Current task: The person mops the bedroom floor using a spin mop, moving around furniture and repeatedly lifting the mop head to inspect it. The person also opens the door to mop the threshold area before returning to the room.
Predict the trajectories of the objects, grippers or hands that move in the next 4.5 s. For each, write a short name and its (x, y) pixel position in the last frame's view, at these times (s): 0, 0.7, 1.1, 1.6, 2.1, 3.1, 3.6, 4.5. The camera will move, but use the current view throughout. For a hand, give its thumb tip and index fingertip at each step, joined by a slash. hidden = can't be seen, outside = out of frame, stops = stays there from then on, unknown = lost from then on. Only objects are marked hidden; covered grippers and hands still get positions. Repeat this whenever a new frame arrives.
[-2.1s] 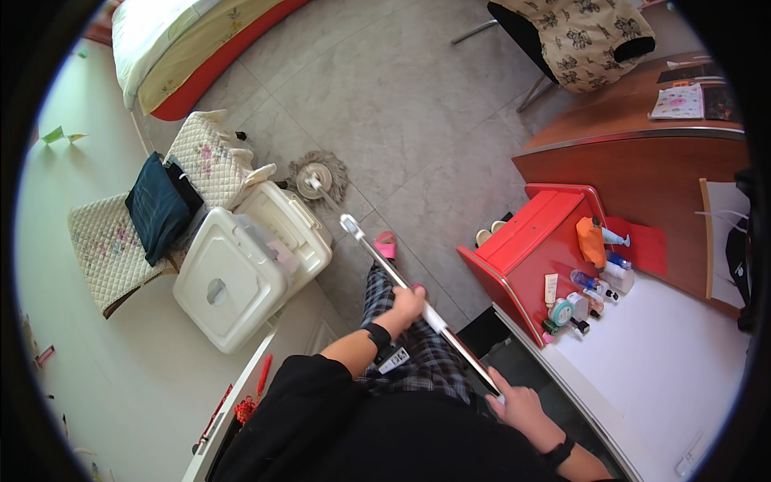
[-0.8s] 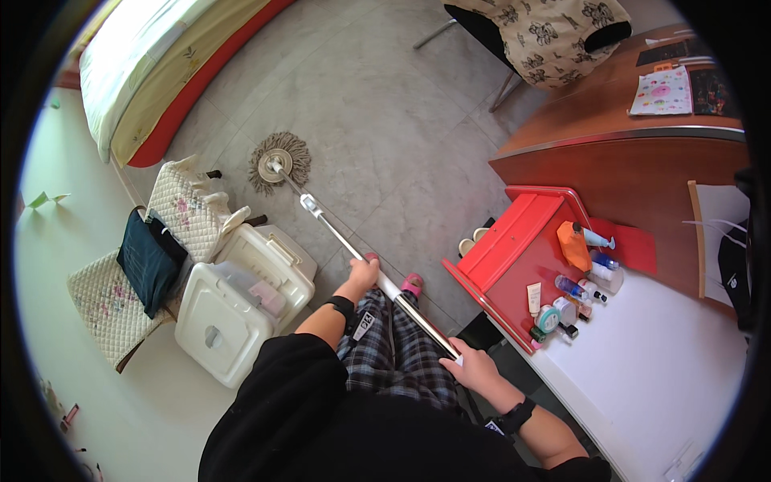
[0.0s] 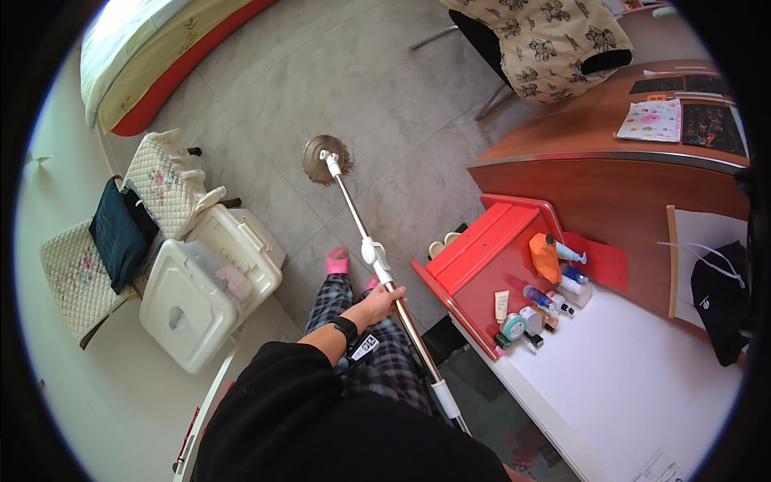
spin mop with metal handle: (377, 263) (426, 213) (520, 282) (609, 362) (624, 371) (615, 362) (614, 364) (618, 376)
left hand: (403, 289)/(398, 289) (465, 384)/(460, 357) (386, 299)/(387, 285) (363, 207)/(368, 185) (406, 242)/(437, 204) (368, 203)/(372, 207) (252, 142)/(263, 146) (230, 154)/(244, 154)
right hand: (473, 479)/(469, 467) (427, 226)/(442, 211) (520, 330)/(525, 309) (577, 426)/(589, 396) (588, 441)/(600, 409) (583, 433)/(593, 399) (580, 436)/(592, 403) (582, 439)/(580, 412)

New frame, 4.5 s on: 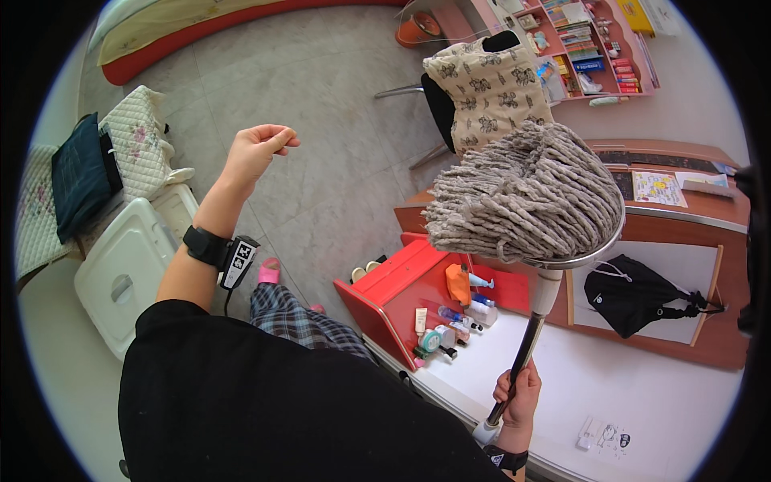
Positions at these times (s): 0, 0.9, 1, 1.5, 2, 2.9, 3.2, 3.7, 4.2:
spin mop with metal handle: (537, 319) (425, 191) (416, 173) (389, 116) (383, 87) (366, 43) (362, 41) (349, 37) (377, 15)
left hand: (290, 130)/(294, 135) (293, 63)/(292, 69) (301, 49)/(299, 55) outside outside (425, 16)/(422, 14) (423, 16)/(420, 14) (404, 20)/(403, 16) (365, 10)/(356, 12)
right hand: (525, 366)/(516, 352) (430, 233)/(428, 226) (420, 209)/(418, 203) (387, 131)/(389, 136) (375, 90)/(372, 95) outside outside outside outside

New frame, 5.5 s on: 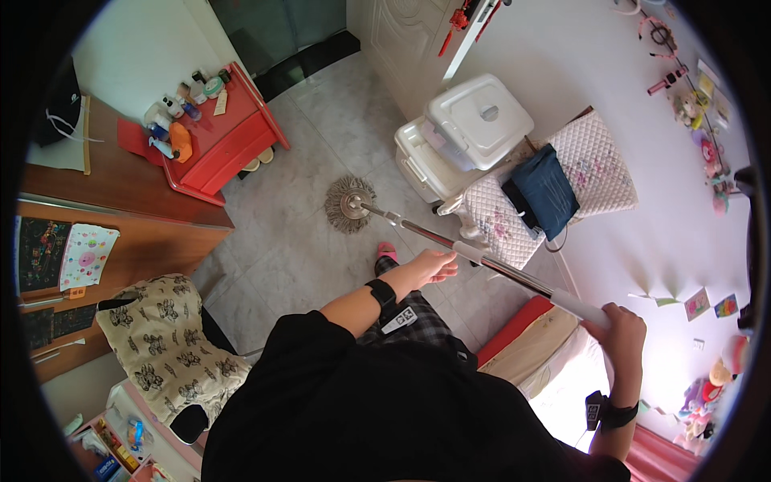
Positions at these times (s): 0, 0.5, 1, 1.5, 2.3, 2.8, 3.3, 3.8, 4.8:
spin mop with metal handle: (396, 219) (401, 218) (369, 73) (335, 21) (329, 66) (317, 62) (307, 78) (304, 56) (341, 53)
left hand: (451, 250)/(450, 258) (251, 261)/(254, 265) (242, 177)/(244, 183) (233, 127)/(235, 126) (233, 213)/(233, 216) (244, 207)/(244, 208) (241, 230)/(241, 233) (255, 182)/(255, 182) (235, 134)/(237, 133)
right hand: (588, 329)/(606, 318) (493, 394)/(496, 394) (425, 183)/(426, 182) (359, 67)/(364, 66) (435, 142)/(435, 134) (392, 127)/(391, 114) (421, 153)/(420, 141) (368, 110)/(368, 99) (418, 134)/(419, 123)

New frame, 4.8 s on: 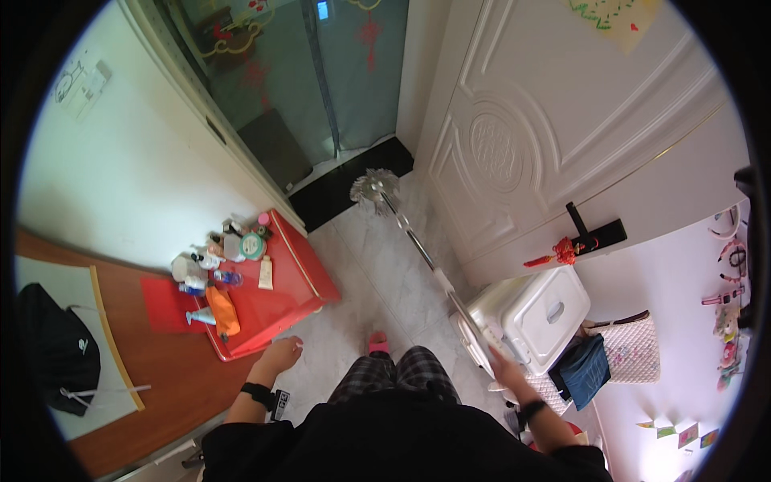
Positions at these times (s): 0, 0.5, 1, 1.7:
spin mop with metal handle: (411, 234) (403, 134) (395, 71) (392, 58)
translucent door curtain with gold and red print: (307, 60) (307, 60) (307, 60) outside
left hand: (299, 350)/(300, 344) (327, 156)/(326, 143) (289, 62)/(280, 45) (322, 13)/(291, 14)
right hand: (491, 366)/(492, 348) (490, 181)/(491, 178) (463, 40)/(467, 45) (476, 51)/(480, 53)

